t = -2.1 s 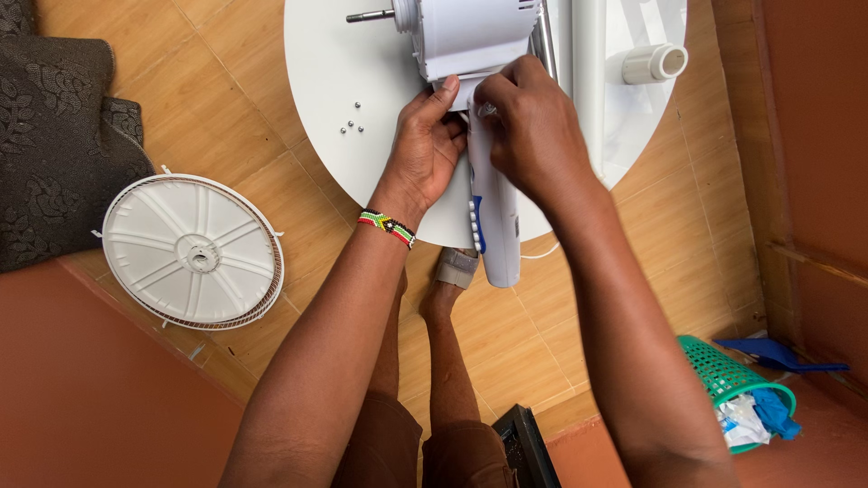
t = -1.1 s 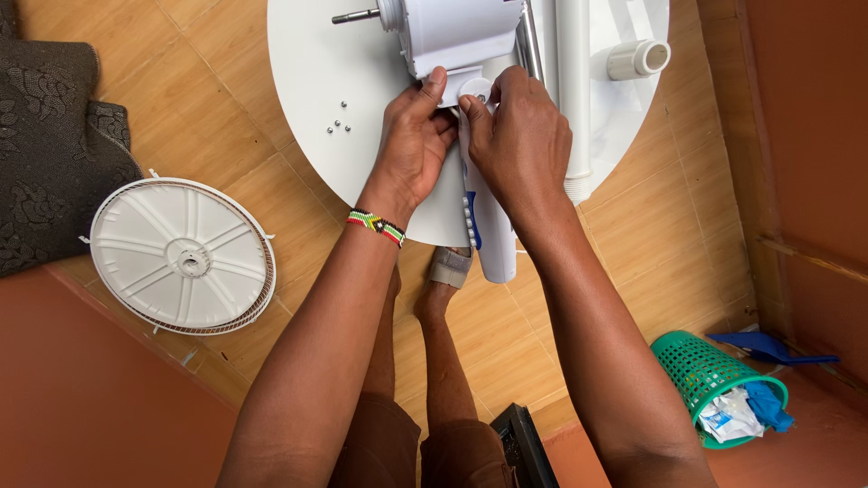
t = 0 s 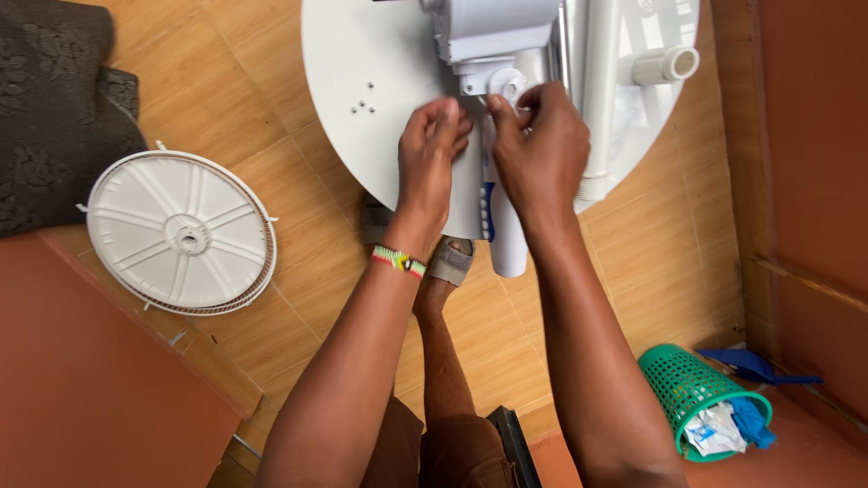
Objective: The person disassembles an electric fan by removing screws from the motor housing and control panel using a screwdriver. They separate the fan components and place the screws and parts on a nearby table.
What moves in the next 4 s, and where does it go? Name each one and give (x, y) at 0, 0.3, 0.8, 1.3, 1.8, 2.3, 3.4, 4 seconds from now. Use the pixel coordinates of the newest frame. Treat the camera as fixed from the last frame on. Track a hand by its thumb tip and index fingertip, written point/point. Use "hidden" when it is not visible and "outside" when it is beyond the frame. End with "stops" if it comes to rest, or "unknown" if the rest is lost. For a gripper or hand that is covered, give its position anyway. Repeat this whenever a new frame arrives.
white fan motor housing: (496, 27) (504, 50) hidden hidden hidden hidden hidden hidden
long metal bolt: hidden hidden (495, 115) (553, 184) hidden hidden hidden hidden
small white plastic knob: hidden (502, 98) (511, 116) (563, 175) hidden hidden hidden hidden
left hand: (449, 106)/(456, 106) (485, 81)/(491, 89) (454, 133)/(434, 116) (535, 182)/(523, 187) unknown
right hand: (495, 99)/(522, 112) (500, 100)/(506, 86) (499, 127)/(507, 110) (571, 176)/(578, 172) unknown

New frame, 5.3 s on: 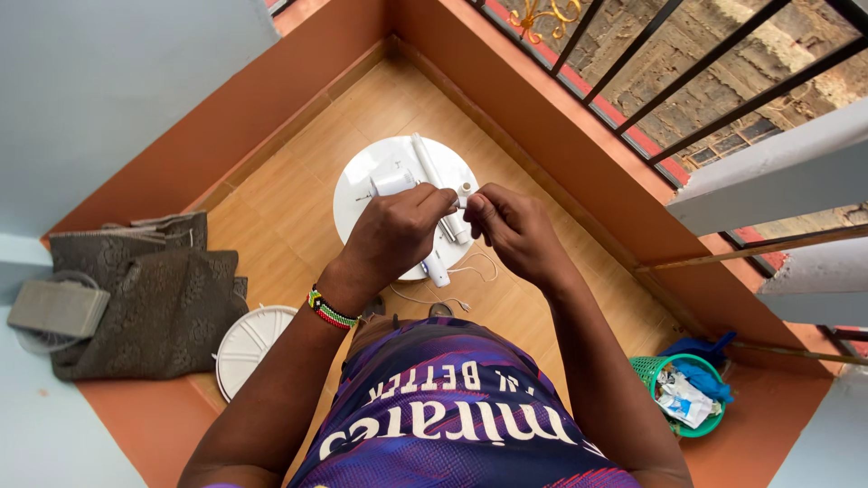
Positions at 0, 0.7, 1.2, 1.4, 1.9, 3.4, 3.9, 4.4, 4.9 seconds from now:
right hand: (469, 199)/(469, 215) (464, 184)/(464, 209) (470, 198)/(470, 190) (473, 191)/(471, 213) (471, 203)/(477, 187) (478, 193)/(475, 209) (477, 202)/(478, 186) (477, 195)/(474, 192) (479, 190)/(471, 201)

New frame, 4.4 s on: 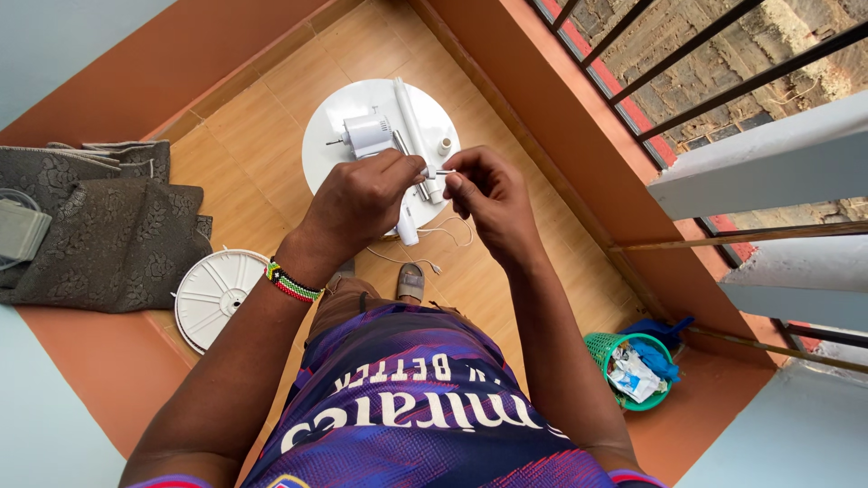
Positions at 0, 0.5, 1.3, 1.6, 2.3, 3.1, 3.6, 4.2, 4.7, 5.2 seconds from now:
white fan motor housing: (368, 134) (368, 134) (368, 134) (368, 134) (368, 134) (368, 134) (384, 128) (376, 113) (370, 105) (373, 100)
white fan control panel with blue buttons: (406, 225) (406, 225) (406, 225) (406, 225) (406, 225) (395, 155) (394, 155) (393, 155) (394, 166) (402, 179)
long metal bolt: (443, 172) (442, 176) (443, 164) (416, 176) (401, 160) (355, 182) stops
small white plastic knob: (430, 172) (431, 173) (400, 167) (362, 180) (392, 159) (344, 179) stops
left hand: (413, 180)/(413, 174) (412, 180)/(422, 172) (402, 175)/(393, 163) (370, 178)/(363, 171) (393, 158)/(392, 151) (398, 176)/(382, 173) (391, 164)/(398, 169) (385, 162)/(396, 167) (385, 160)/(397, 162) (377, 151)/(385, 157)
right hand: (450, 173)/(449, 170) (453, 168)/(444, 179) (448, 178)/(446, 178) (418, 185)/(418, 188) (405, 168)/(409, 171) (408, 182)/(422, 161) (396, 186)/(408, 152) (398, 186)/(418, 150) (404, 180)/(434, 154) (401, 194)/(419, 158)

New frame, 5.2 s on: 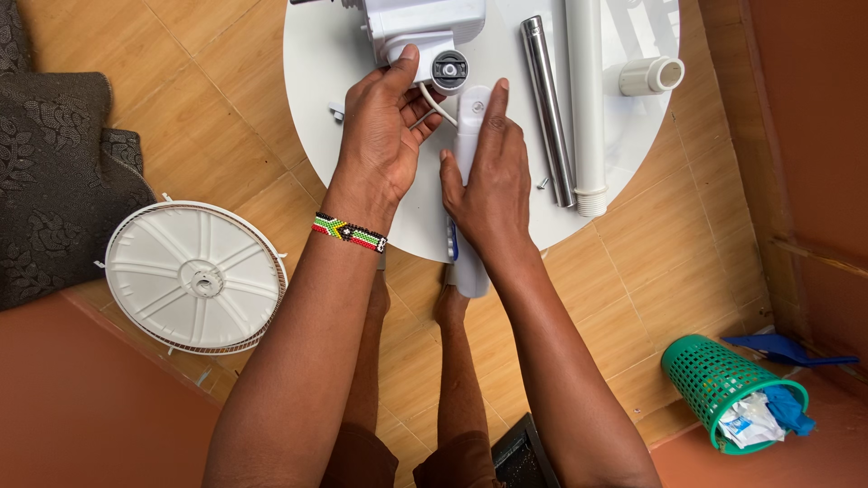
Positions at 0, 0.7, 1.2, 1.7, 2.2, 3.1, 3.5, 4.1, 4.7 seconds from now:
white fan motor housing: (423, 23) (407, 9) (400, 4) (408, 7) (417, 25) (417, 25) (417, 25) (389, 57) (414, 82)
black plastic ring washer: (449, 68) (449, 68) (427, 72) (428, 72) (432, 114) (308, 149) (301, 157) stops
left hand: (408, 54)/(424, 67) (431, 86)/(426, 77) (426, 85)/(415, 74) (426, 83)/(422, 71) (386, 110)/(403, 131) (299, 147)/(292, 140) (297, 163)/(298, 160) (419, 97)/(408, 110) (443, 101)/(410, 101)
right hand: (450, 155)/(510, 86) (494, 92)/(494, 85) (447, 86)/(459, 76) (438, 90)/(456, 82) (448, 122)/(451, 114) (339, 157)/(331, 148) (368, 175)/(365, 164) (438, 215)/(489, 173) (437, 221)/(493, 180)

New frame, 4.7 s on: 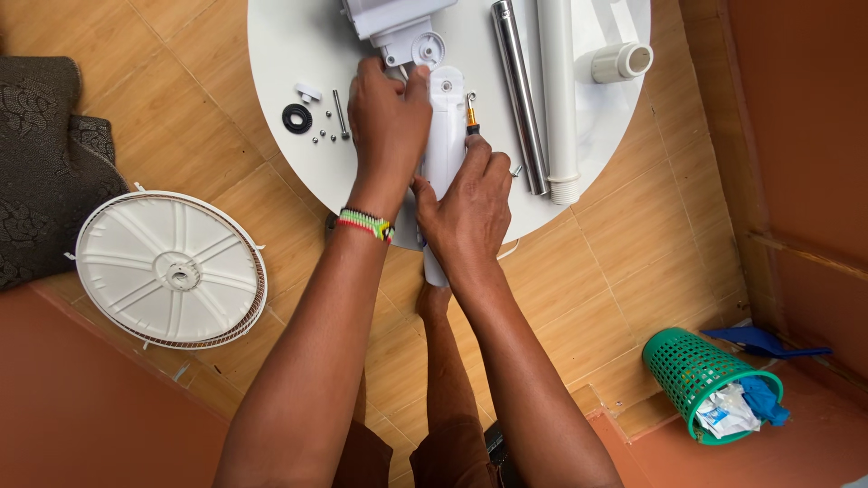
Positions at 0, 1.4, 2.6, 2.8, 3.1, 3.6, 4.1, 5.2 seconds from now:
black and orange screwdriver: (472, 125) (487, 162) (387, 162) (397, 162) (486, 172) (514, 190) (485, 253) (438, 242)
left hand: (423, 65)/(392, 66) (453, 167)/(447, 149) (360, 153)/(313, 108) (355, 165)/(329, 141) (431, 207)/(397, 181) (453, 214)/(445, 189) (409, 188)/(446, 181) (388, 164)/(442, 172)
right hand: (417, 182)/(470, 141) (500, 186)/(498, 171) (401, 189)/(398, 173) (410, 187)/(408, 169) (488, 181)/(478, 173) (517, 197)/(508, 189) (476, 266)/(477, 257) (429, 246)/(442, 233)

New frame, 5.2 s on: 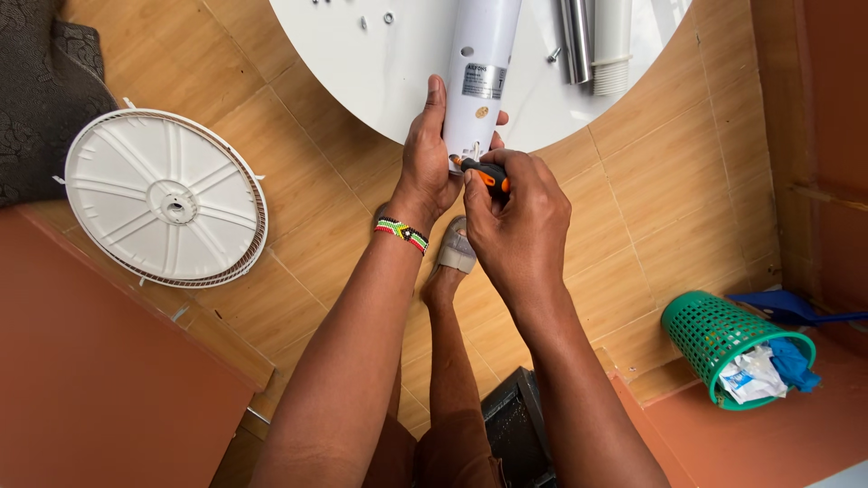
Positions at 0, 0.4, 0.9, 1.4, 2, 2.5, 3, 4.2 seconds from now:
left hand: (427, 78)/(489, 94) (431, 81)/(491, 95) (430, 83)/(488, 97) (435, 79)/(486, 100) stops
right hand: (472, 177)/(488, 163) (469, 175)/(490, 181) (488, 183)/(472, 161) (469, 169)/(487, 165) (477, 161)/(497, 144) (472, 162)/(497, 159) (458, 166)/(496, 140) (467, 155)/(500, 148)

